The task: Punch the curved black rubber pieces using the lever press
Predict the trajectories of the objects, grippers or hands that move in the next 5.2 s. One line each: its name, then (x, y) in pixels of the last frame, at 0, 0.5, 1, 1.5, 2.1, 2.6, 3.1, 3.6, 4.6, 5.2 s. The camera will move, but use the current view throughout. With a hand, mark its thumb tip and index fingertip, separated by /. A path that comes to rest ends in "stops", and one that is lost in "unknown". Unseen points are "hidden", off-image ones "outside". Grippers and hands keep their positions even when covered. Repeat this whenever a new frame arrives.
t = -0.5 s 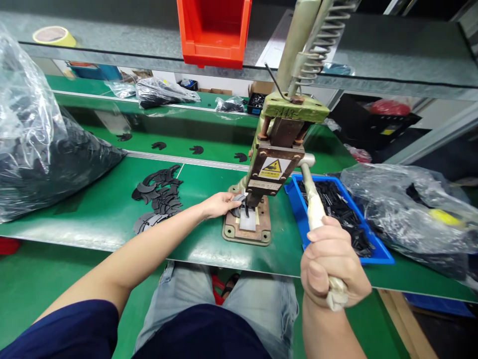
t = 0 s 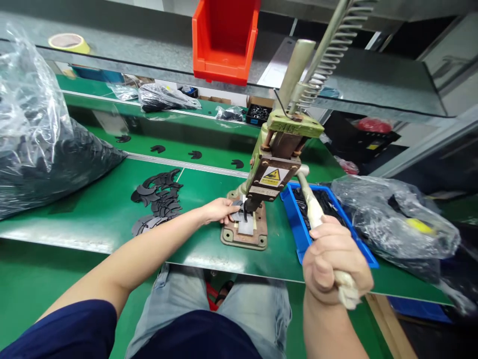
press lever with taped handle: (316, 216) (404, 180) stops
curved black rubber piece: (237, 209) (225, 226) (234, 241) (244, 236) (256, 260) hidden hidden hidden (313, 181) hidden
curved black rubber piece with clip: (246, 210) (238, 228) (246, 244) (246, 237) (255, 263) hidden hidden hidden (313, 181) hidden
small black plastic clip: hidden hidden hidden hidden hidden hidden hidden (321, 221) (258, 250) (252, 252)
left hand: (246, 208)/(234, 212) (234, 219)/(221, 225) (246, 236)/(232, 242) (243, 239)/(230, 246) (252, 249)/(247, 250) (234, 246)/(228, 253) (233, 247)/(228, 254) (234, 250)/(229, 255) (251, 260)/(253, 246) (245, 252)/(247, 250)
right hand: (320, 256)/(318, 262) (263, 224)/(266, 212) (240, 241)/(240, 241) (243, 248)/(240, 246) (262, 257)/(259, 254) (319, 171)/(323, 168) (325, 193)/(329, 187) (314, 224)/(319, 219) (269, 253)/(266, 247) (260, 254)/(255, 246)

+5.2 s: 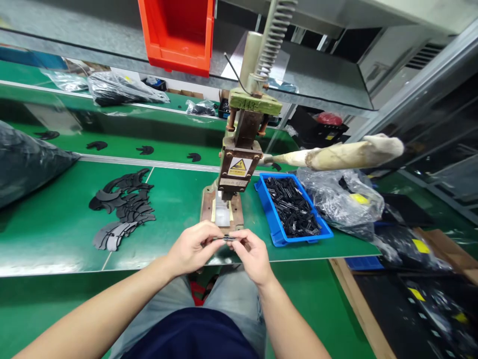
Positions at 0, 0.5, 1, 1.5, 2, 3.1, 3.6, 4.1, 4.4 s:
press lever with taped handle: (336, 157) (330, 159) (275, 198) (272, 197) (273, 195) (274, 199) stops
small black plastic clip: (228, 239) (219, 201) stops
curved black rubber piece: hidden hidden hidden (108, 187) (118, 186) (193, 208) (211, 199) (217, 201) (217, 201)
left hand: (221, 241)/(223, 239) (213, 207)/(219, 206) (211, 206)/(217, 204) (110, 192)/(101, 181) (123, 191)/(114, 184) (196, 211)/(192, 212) (218, 200)/(209, 202) (227, 201)/(220, 202) (228, 201)/(222, 201)
right hand: (235, 240)/(231, 234) (329, 158)/(324, 156) (267, 236)/(273, 244) (265, 232)/(272, 243) (267, 233)/(272, 241) stops

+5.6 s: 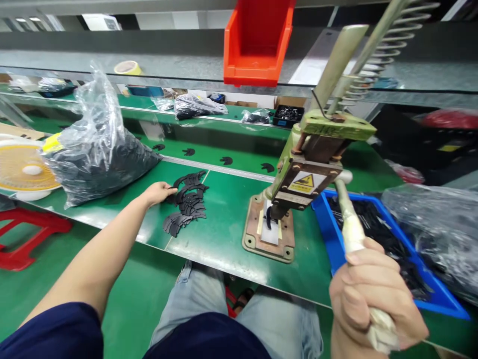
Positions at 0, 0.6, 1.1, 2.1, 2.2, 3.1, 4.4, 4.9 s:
press lever with taped handle: (353, 232) (349, 234) (347, 235) outside stops
small black plastic clip: (270, 217) (270, 217) (270, 217) (269, 238) (274, 247) (269, 249) hidden hidden
curved black rubber piece: (269, 217) (269, 217) (269, 217) (263, 238) (267, 247) (269, 245) hidden hidden
curved black rubber piece: hidden (252, 213) (259, 214) (249, 235) (255, 241) (265, 248) hidden hidden
right hand: (343, 281)/(347, 295) (343, 282)/(349, 298) (349, 282)/(351, 299) (275, 246)/(281, 234) (261, 249)/(264, 244) (269, 262)/(266, 258) unknown

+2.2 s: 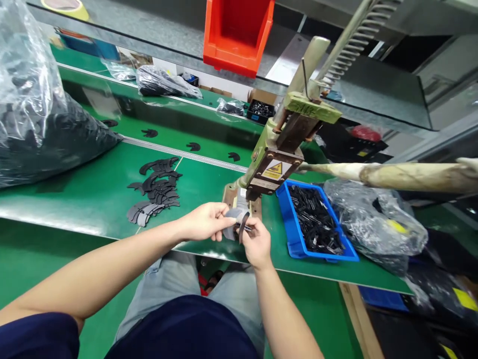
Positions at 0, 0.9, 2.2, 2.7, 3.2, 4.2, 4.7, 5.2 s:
press lever with taped handle: (392, 176) (392, 176) (392, 176) (392, 176) (392, 176) (392, 176) (392, 176) (377, 200)
curved black rubber piece: (233, 221) (241, 228) hidden hidden hidden hidden hidden hidden
small black plastic clip: hidden hidden hidden hidden (326, 215) (244, 245) (237, 220) (244, 206)
left hand: (243, 221)/(227, 224) (245, 227)/(229, 232) (228, 235)/(220, 241) (229, 239)/(221, 244) (227, 236)/(220, 241) (243, 249)/(247, 245) (238, 219)/(236, 216) (240, 206)/(243, 208)
right hand: (238, 228)/(240, 225) (244, 239)/(241, 236) unknown

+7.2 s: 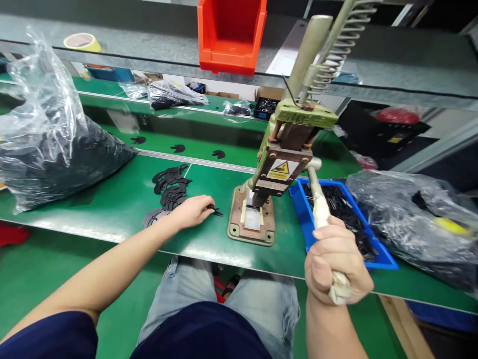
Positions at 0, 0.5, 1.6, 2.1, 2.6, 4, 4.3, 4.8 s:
press lever with taped handle: (321, 212) (324, 217) (321, 214) hidden hidden (320, 211) (320, 211) (434, 167)
curved black rubber piece: (214, 210) (243, 207) (250, 203) (252, 207) stops
curved black rubber piece: hidden hidden hidden (163, 216) (152, 214) (244, 203) (244, 204) (242, 206)
left hand: (212, 211)/(213, 210) (247, 202)/(236, 206) (256, 204)/(250, 205) (170, 216)/(171, 212) (152, 209)/(153, 208) (250, 204)/(239, 206) stops

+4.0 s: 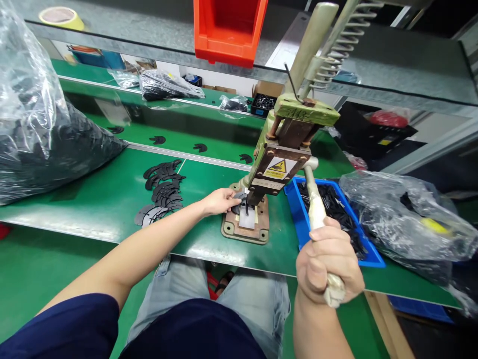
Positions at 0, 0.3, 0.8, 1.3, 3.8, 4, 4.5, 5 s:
press lever with taped handle: (317, 211) (317, 211) (440, 169) (438, 174) stops
small black plastic clip: (248, 205) (248, 205) (247, 206) (255, 235) hidden hidden hidden hidden
curved black rubber piece: (247, 206) (247, 206) (246, 206) (249, 234) hidden hidden hidden hidden
curved black rubber piece: (238, 200) (238, 201) (236, 204) (238, 228) hidden hidden hidden hidden
small black plastic clip: hidden hidden hidden hidden hidden hidden (333, 224) (295, 243)
left hand: (244, 202)/(233, 203) (246, 204)/(235, 203) (245, 203)/(233, 206) (247, 227)/(232, 229) (235, 237)/(228, 245) stops
right hand: (311, 256)/(313, 267) (313, 255)/(313, 267) (401, 204)/(469, 162) (243, 233)/(245, 229) (328, 202)/(332, 197) (332, 230)/(336, 223) (329, 223)/(334, 220) (303, 244)/(302, 241)

